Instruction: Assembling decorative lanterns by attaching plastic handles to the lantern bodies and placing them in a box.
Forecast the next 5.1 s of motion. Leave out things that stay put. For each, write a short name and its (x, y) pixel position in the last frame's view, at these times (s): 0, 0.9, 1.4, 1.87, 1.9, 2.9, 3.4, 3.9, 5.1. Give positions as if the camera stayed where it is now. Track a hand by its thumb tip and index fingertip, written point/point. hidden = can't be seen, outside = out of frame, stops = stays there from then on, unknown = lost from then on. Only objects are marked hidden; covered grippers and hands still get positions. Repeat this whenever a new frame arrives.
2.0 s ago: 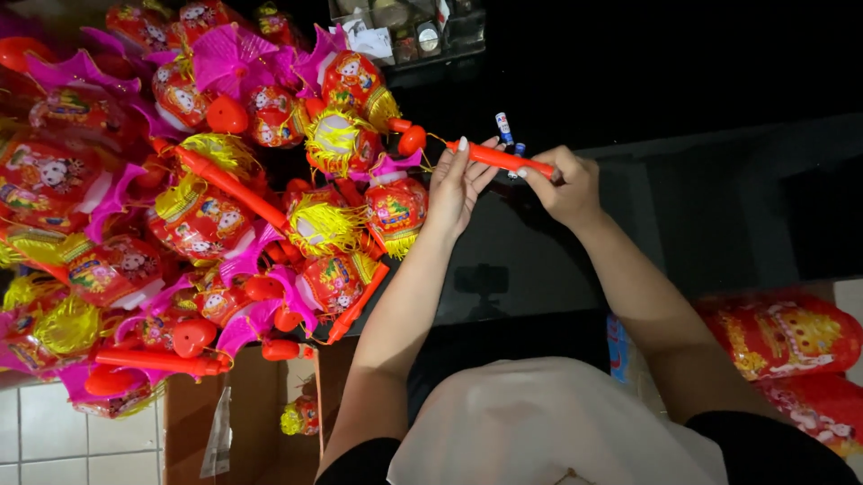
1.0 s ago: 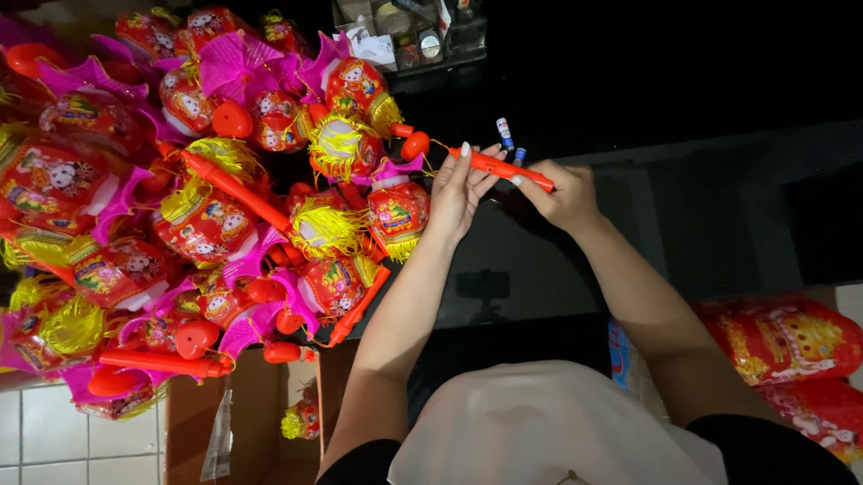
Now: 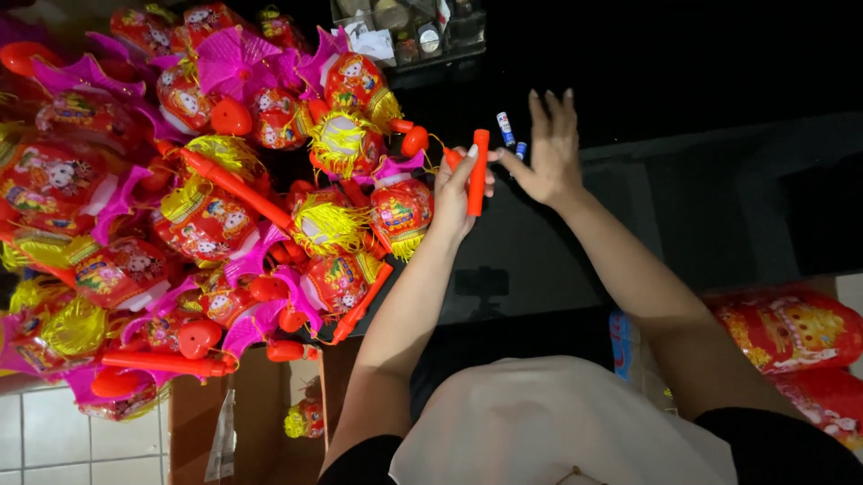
red plastic handle tube: (477, 172) (480, 172) (481, 173) (480, 172) (480, 172) (484, 175) (490, 178) (492, 179) (498, 181)
blue and white battery: (506, 128) hidden hidden (512, 149) (512, 149) (530, 144) (530, 130) stops
blue and white battery: (520, 152) (514, 153) hidden hidden hidden (547, 179) (557, 168) stops
left hand: (474, 150)/(467, 155) (479, 148)/(471, 154) (479, 149)/(473, 155) (479, 149)/(472, 155) (480, 149)/(472, 155) (483, 152)/(475, 158) (494, 156)/(485, 158) (495, 156)/(488, 159) (509, 166)/(494, 166)
right hand: (497, 150)/(533, 94) (508, 143)/(507, 127) (502, 146)/(506, 136) (503, 144)/(514, 145) (504, 144)/(515, 145) (530, 116)/(530, 124) (530, 136)/(524, 122) (534, 132)/(523, 114) (539, 117)/(546, 110)

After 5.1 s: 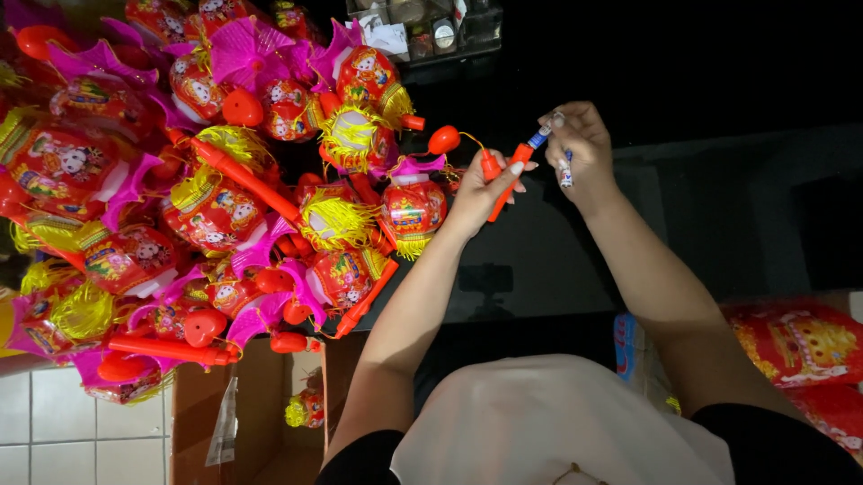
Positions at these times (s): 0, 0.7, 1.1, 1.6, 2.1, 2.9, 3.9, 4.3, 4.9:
blue and white battery: (545, 131) (532, 144) hidden hidden hidden hidden hidden hidden hidden
blue and white battery: (566, 168) (559, 175) (553, 189) (602, 119) (546, 138) (539, 131) (541, 151) (531, 155) (506, 153)
left hand: (520, 167)/(505, 167) (516, 163)/(513, 170) (508, 162)/(500, 166) (507, 158)/(507, 133) (512, 162)/(516, 145) (520, 173)/(524, 145) (522, 172)/(523, 163) (525, 175)/(522, 168) (506, 158)/(499, 134)
right hand: (553, 118)/(560, 111) (536, 132)/(543, 123) (518, 145)/(519, 149) (629, 97)/(601, 107) (532, 149)/(527, 135) (534, 129)/(554, 106) (529, 159)/(524, 152) (526, 156)/(515, 147) (527, 135)/(520, 105)

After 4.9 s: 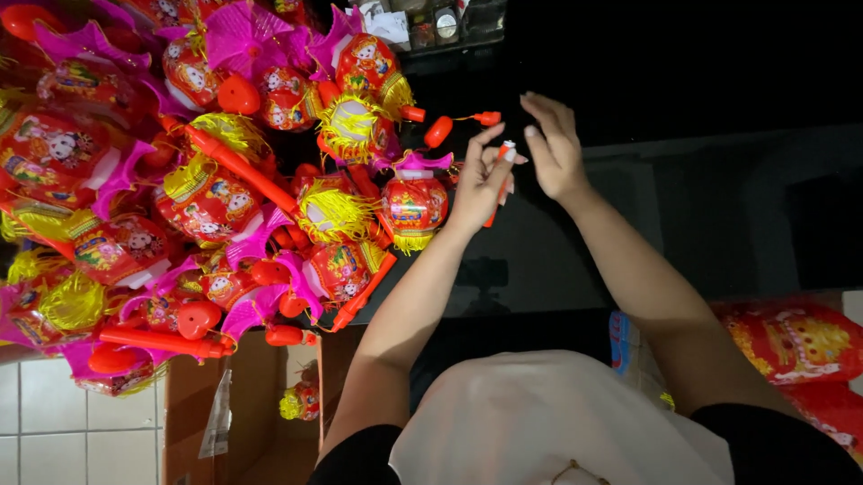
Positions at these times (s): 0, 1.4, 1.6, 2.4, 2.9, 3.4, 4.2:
red lantern with pink top and yellow tassel: (414, 203) (415, 178) (415, 178) (430, 162) (430, 152) stops
left hand: (508, 152)/(502, 127) (520, 161)/(518, 150) (519, 161)/(518, 150) (521, 167)/(517, 153) (522, 167)/(518, 153) (520, 168)/(508, 153) (525, 177)/(515, 164)
right hand: (530, 128)/(524, 97) (534, 133)/(524, 124) (533, 131)/(520, 118) (532, 137)/(526, 123) (532, 138)/(527, 126) (526, 151)/(526, 141) (520, 151)/(527, 156)

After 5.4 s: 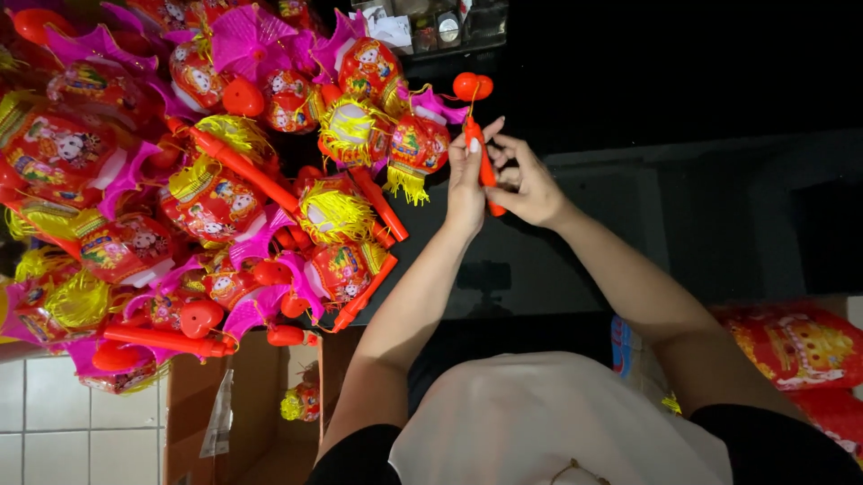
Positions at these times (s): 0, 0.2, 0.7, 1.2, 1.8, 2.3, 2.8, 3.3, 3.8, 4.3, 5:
red plastic handle tube: (487, 175) (496, 161) (508, 164) (512, 161) (532, 176) (521, 174) (537, 185) stops
left hand: (474, 139)/(479, 133) (481, 144)/(482, 136) (485, 138)/(483, 140) (489, 144)/(488, 123) (511, 152)/(516, 134) (509, 155)/(509, 141) (517, 167)/(504, 129) (515, 167)/(511, 148) (516, 166)/(513, 147) (518, 164)/(517, 142) (512, 164)/(510, 144)
right hand: (488, 193)/(497, 135) (491, 177)/(494, 140) (501, 171)/(498, 145) (504, 171)/(508, 153) (534, 170)/(521, 166) (513, 182)/(520, 168) (529, 163)/(529, 194) (528, 174)/(525, 184) (521, 181)/(518, 183) (528, 172)/(518, 181) (531, 167)/(526, 182)

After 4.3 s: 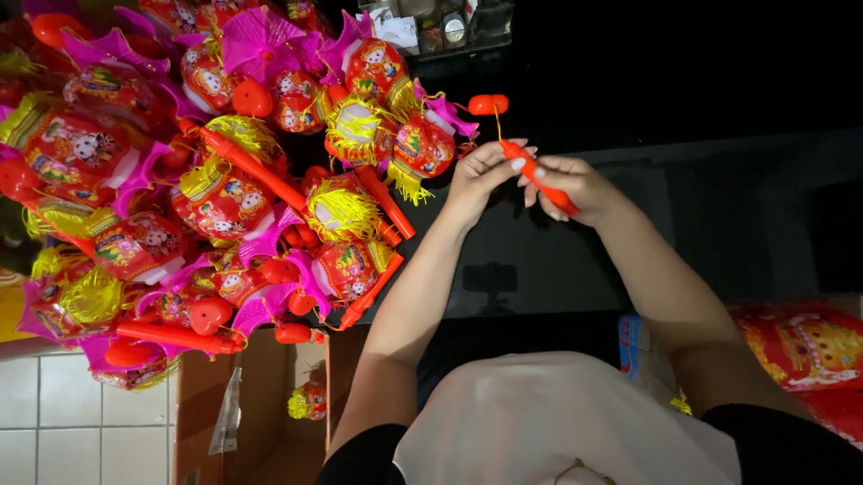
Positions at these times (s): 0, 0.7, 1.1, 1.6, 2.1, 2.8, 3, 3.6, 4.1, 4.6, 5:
red plastic handle tube: (549, 187) (546, 184) (542, 183) (554, 178) (540, 184) (539, 182) (539, 182) (540, 183) (540, 183) (570, 176) (664, 202)
red lantern with pink top and yellow tassel: (425, 147) (425, 147) (424, 146) (423, 149) (425, 146) (425, 146) (425, 146) (425, 147) (425, 148) (441, 149) (607, 117)
left hand: (525, 162)/(525, 139) (520, 162)/(518, 142) (523, 161)/(517, 151) (524, 161)/(528, 144) (525, 159)/(526, 151) (526, 157)/(526, 154) (526, 157)/(526, 154) (526, 157)/(527, 154) (526, 157)/(526, 155) (538, 185)/(541, 154) (430, 147)/(483, 107)
right hand: (535, 170)/(525, 179) (538, 165)/(533, 180) (529, 176)/(526, 173) (552, 157)/(532, 172) (530, 168)/(518, 174) (530, 169)/(522, 180) (530, 169)/(522, 178) (529, 168)/(521, 178) (529, 169)/(520, 178) (575, 179)/(554, 172) (652, 203)/(638, 216)

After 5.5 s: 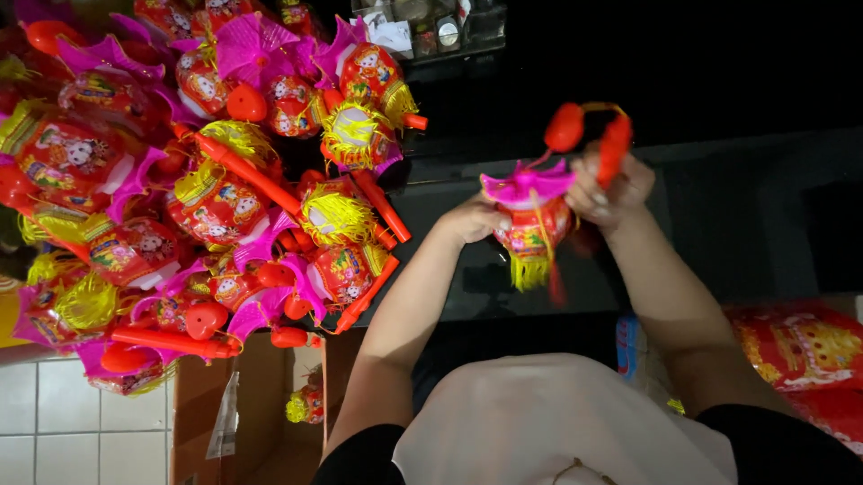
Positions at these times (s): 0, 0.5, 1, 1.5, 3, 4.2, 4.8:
red plastic handle tube: (612, 154) (554, 177) (547, 177) (553, 184) (551, 207) (538, 171) (535, 174)
red lantern with pink top and yellow tassel: (531, 224) (500, 179) (498, 178) (491, 203) (483, 214) (421, 189) (421, 189)
left hand: (514, 230)/(534, 189) (499, 193)/(504, 143) (505, 220)/(507, 162) (508, 248)/(495, 175) (470, 215)/(482, 199) (549, 149)/(529, 150) (521, 148)/(532, 131)
right hand: (629, 155)/(598, 179) (551, 158)/(535, 149) (539, 168)/(528, 154) (539, 205)/(542, 196) (555, 172)/(525, 183) (537, 153)/(522, 171) (530, 160)/(513, 171)

